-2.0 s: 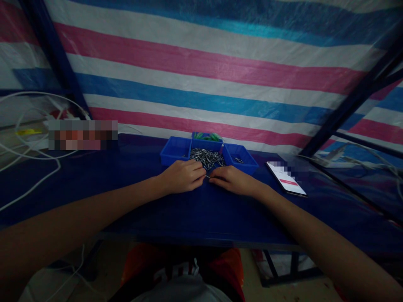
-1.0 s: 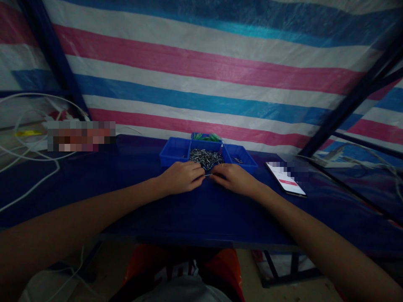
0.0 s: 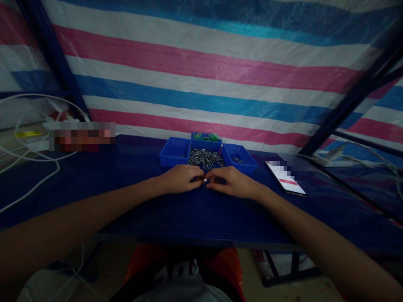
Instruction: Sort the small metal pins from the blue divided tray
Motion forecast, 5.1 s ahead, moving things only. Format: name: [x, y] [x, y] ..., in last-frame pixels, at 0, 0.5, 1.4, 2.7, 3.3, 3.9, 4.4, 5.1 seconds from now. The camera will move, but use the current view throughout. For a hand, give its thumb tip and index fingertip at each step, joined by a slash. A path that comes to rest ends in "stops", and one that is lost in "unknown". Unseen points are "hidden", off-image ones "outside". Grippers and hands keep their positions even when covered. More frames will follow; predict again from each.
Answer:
left hand: [201, 182]/[200, 182] [202, 181]/[201, 182] [190, 153]/[188, 151] [197, 184]/[196, 182] [197, 183]/[197, 182] [198, 182]/[197, 180] [203, 183]/[199, 179] [201, 175]/[196, 175]
right hand: [209, 187]/[204, 182] [209, 182]/[206, 180] [211, 180]/[207, 174] [210, 179]/[207, 172] [216, 176]/[210, 171] [215, 179]/[208, 173] [210, 184]/[205, 179] [211, 177]/[214, 180]

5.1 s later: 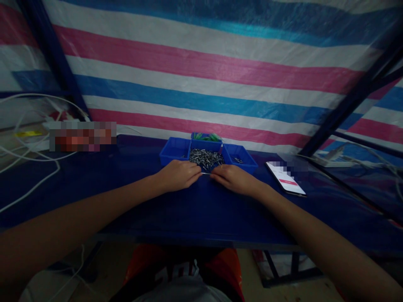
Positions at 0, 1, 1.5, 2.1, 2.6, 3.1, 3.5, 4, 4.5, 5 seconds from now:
left hand: [201, 175]/[196, 176] [205, 184]/[204, 181] [204, 184]/[200, 182] [197, 178]/[196, 179] [199, 176]/[197, 177] [198, 180]/[197, 180] [197, 180]/[196, 180] [197, 180]/[196, 180] [198, 178]/[197, 178] [200, 177]/[197, 177]
right hand: [211, 177]/[214, 181] [208, 183]/[207, 184] [207, 185]/[206, 186] [212, 176]/[213, 179] [213, 180]/[214, 183] [214, 183]/[213, 183] [213, 182]/[212, 183] [214, 183]/[214, 183] [213, 180]/[214, 182] [212, 180]/[216, 183]

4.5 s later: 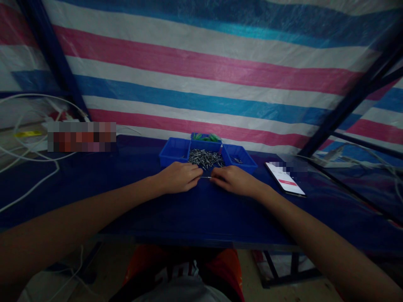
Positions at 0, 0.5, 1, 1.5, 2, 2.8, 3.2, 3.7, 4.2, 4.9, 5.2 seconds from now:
left hand: [198, 179]/[197, 178] [200, 178]/[197, 178] [201, 177]/[197, 177] [204, 181]/[206, 176] [204, 185]/[209, 181] [201, 181]/[199, 178] [201, 181]/[198, 179] [199, 181]/[197, 180] [199, 180]/[197, 179] [204, 187]/[206, 186] [204, 185]/[205, 183]

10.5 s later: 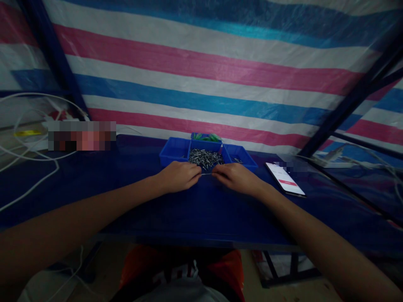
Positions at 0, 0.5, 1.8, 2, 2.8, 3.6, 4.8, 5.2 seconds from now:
small metal pin: [207, 174] [237, 146] hidden hidden hidden hidden hidden hidden
right hand: [215, 176]/[213, 177] [239, 148]/[239, 149] [217, 179]/[212, 176] [211, 180]/[206, 176] [211, 179]/[207, 175] [209, 183]/[204, 181] [208, 185]/[203, 181] [210, 184]/[208, 186]

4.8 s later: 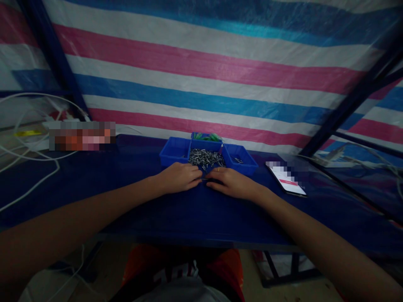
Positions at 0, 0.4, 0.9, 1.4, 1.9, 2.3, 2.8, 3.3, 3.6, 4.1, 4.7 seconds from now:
left hand: [200, 181]/[197, 180] [201, 183]/[198, 181] [202, 181]/[201, 178] [205, 187]/[206, 184] [202, 183]/[201, 181] [200, 181]/[196, 180] [200, 178]/[196, 178] [200, 178]/[195, 179] [201, 178]/[197, 178] [199, 177]/[195, 178] [202, 180]/[199, 179]
right hand: [208, 185]/[203, 181] [210, 184]/[209, 186] [211, 181]/[211, 183] [208, 186]/[210, 187] [207, 186]/[208, 186] [211, 180]/[212, 182] [212, 179]/[213, 182] [212, 181]/[212, 183] [212, 182]/[212, 183] [212, 178]/[213, 179] [212, 182]/[211, 183]

